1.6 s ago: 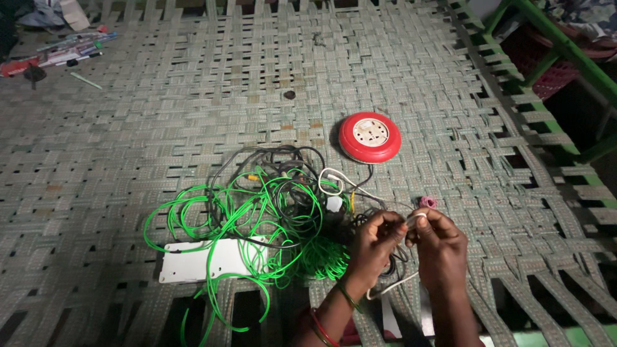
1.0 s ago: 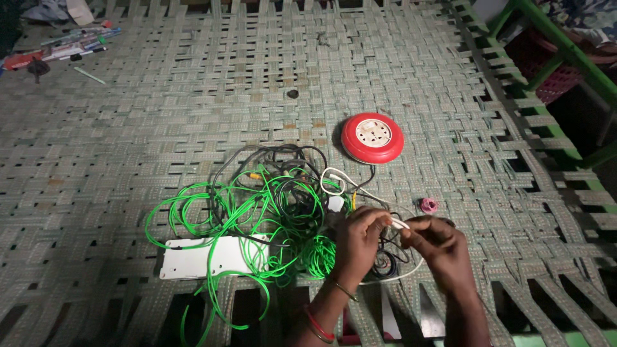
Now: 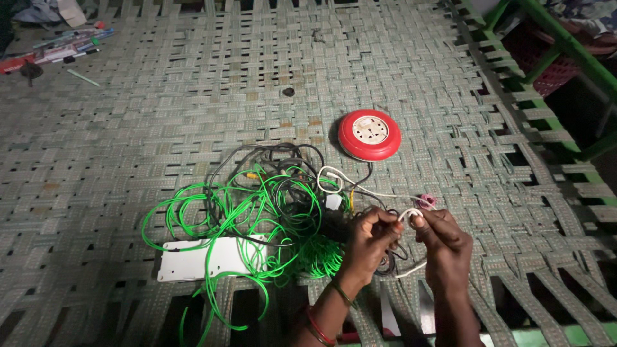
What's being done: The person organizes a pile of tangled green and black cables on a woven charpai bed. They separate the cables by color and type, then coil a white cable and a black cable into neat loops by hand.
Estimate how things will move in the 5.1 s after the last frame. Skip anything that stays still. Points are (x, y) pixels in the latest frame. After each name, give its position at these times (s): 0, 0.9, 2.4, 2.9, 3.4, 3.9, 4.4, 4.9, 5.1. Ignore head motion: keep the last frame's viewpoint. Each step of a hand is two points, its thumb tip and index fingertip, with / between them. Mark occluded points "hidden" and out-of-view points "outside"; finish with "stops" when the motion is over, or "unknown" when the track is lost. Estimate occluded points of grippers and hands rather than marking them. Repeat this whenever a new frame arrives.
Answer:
white cable: (409, 214) (407, 213) (399, 220) (399, 226) (406, 215) (408, 213) (403, 212) (400, 211) (395, 210)
left hand: (400, 225)/(396, 225) (399, 223)/(395, 224) (391, 217)/(389, 219) (392, 221)/(393, 222) (395, 220)/(392, 222) (404, 225)/(395, 225) (395, 220)/(391, 222) (391, 216)/(390, 218) (388, 216)/(385, 216)
right hand: (414, 222)/(413, 211) (411, 219)/(405, 211) (405, 226)/(403, 222) (399, 236)/(398, 223) (410, 223)/(409, 215) (412, 218)/(406, 213) (404, 218)/(395, 217) (397, 220)/(399, 217) (395, 220)/(401, 225)

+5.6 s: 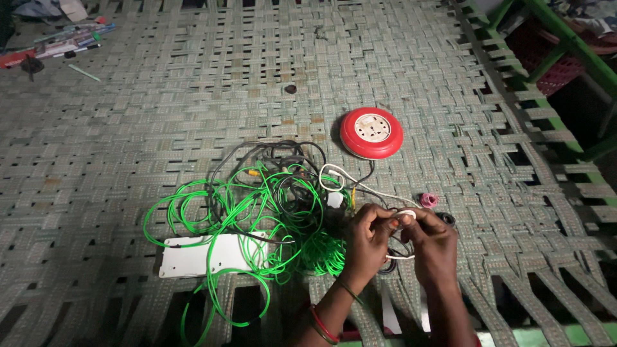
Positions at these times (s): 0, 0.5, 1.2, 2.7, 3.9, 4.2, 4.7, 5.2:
left hand: (396, 218)/(392, 217) (405, 223)/(401, 221) (397, 219)/(396, 217) (392, 217)/(389, 216) (397, 219)/(396, 216) (404, 223)/(399, 220) (386, 216)/(388, 212) (406, 225)/(404, 216)
right hand: (402, 217)/(399, 212) (426, 215)/(416, 213) (415, 219)/(409, 220) (404, 226)/(403, 216) (416, 220)/(415, 208) (415, 220)/(411, 212) (401, 224)/(398, 213) (431, 213)/(419, 215)

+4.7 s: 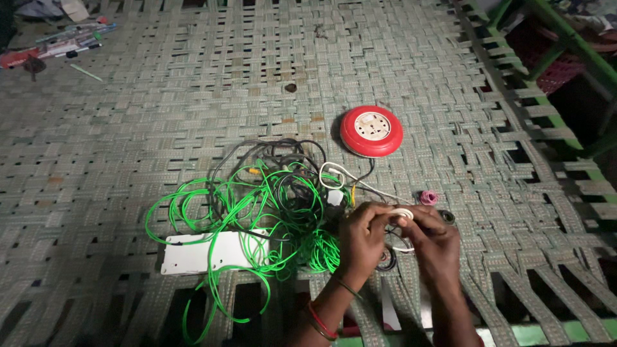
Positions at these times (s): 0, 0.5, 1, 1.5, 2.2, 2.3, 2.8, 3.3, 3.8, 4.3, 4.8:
white cable: (402, 214) (415, 211) (401, 213) (403, 217) (397, 221) (401, 218) (405, 210) (403, 216) (413, 214) (397, 218) (406, 213)
left hand: (386, 214)/(387, 209) (405, 222)/(403, 214) (381, 215)/(389, 198) (383, 216)/(393, 203) (390, 210)/(394, 210) (389, 209)/(395, 209) (395, 217)/(401, 208) (391, 215)/(395, 206) (404, 219)/(409, 218) (386, 213)/(388, 206) (393, 211)/(404, 213)
right hand: (400, 222)/(398, 211) (430, 211)/(418, 213) (405, 219)/(401, 212) (405, 221)/(399, 216) (404, 223)/(400, 214) (408, 220)/(405, 212) (418, 214)/(409, 210) (413, 217)/(407, 210) (429, 210)/(422, 207) (410, 217)/(404, 211) (422, 211)/(415, 210)

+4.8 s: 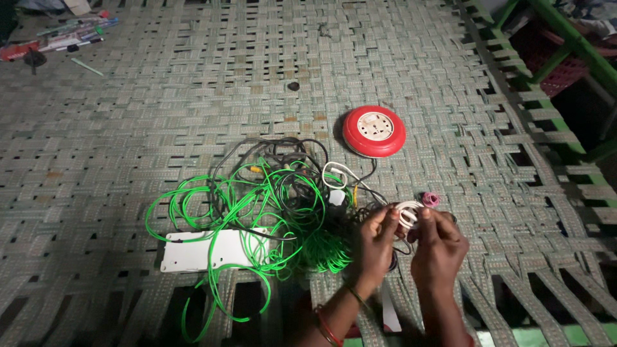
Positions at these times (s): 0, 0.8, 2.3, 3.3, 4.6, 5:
right hand: (425, 211)/(418, 209) (427, 212)/(423, 211) (413, 218)/(406, 214) (419, 214)/(415, 212) (418, 216)/(410, 213) (428, 214)/(421, 213)

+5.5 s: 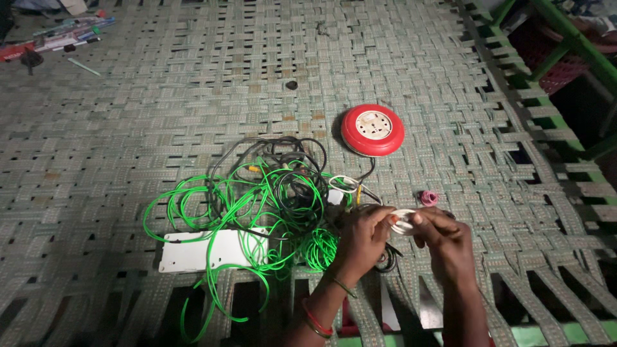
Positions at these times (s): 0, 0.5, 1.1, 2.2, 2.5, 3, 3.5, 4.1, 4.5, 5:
left hand: (393, 215)/(393, 210) (400, 213)/(402, 208) (406, 222)/(402, 218) (391, 225)/(400, 217) (387, 226)/(398, 218) (393, 226)/(396, 222) (401, 220)/(402, 214) (395, 223)/(399, 213) (409, 230)/(409, 202) (398, 229)/(406, 207)
right hand: (416, 218)/(409, 215) (423, 212)/(415, 211) (432, 210)/(426, 208) (425, 222)/(417, 225) (416, 224)/(411, 215) (416, 223)/(410, 221) (428, 212)/(423, 207) (411, 221)/(408, 215) (424, 214)/(420, 210) (413, 228)/(408, 220)

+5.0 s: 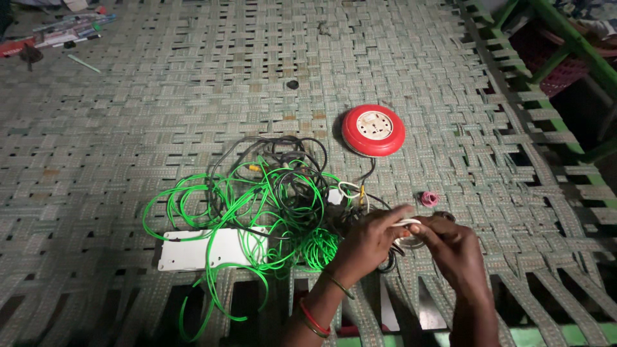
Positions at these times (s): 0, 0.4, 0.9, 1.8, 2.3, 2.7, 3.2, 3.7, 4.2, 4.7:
white cable: (408, 227) (403, 226) (407, 217) (415, 221) (402, 214) (413, 220) (418, 212) (420, 218) (421, 213) (424, 219)
round red extension reel: (373, 130) (373, 130) (373, 130) (373, 130) (373, 130) (373, 136) (371, 137) (371, 137) (370, 159) (374, 159)
left hand: (401, 229)/(409, 207) (401, 213)/(399, 211) (401, 212)/(404, 201) (407, 223)/(406, 216) (387, 211)/(392, 202) (404, 221)/(407, 210) (417, 227)/(412, 208) (410, 226)/(413, 211) (414, 223)/(411, 227) (415, 223)/(411, 225)
right hand: (415, 228)/(411, 220) (415, 219)/(409, 214) (421, 213)/(413, 210) (426, 214)/(421, 214) (419, 214)/(407, 213) (427, 216)/(421, 215) (441, 208)/(422, 213) (431, 219)/(425, 210) (438, 209)/(424, 207) (441, 209)/(433, 203)

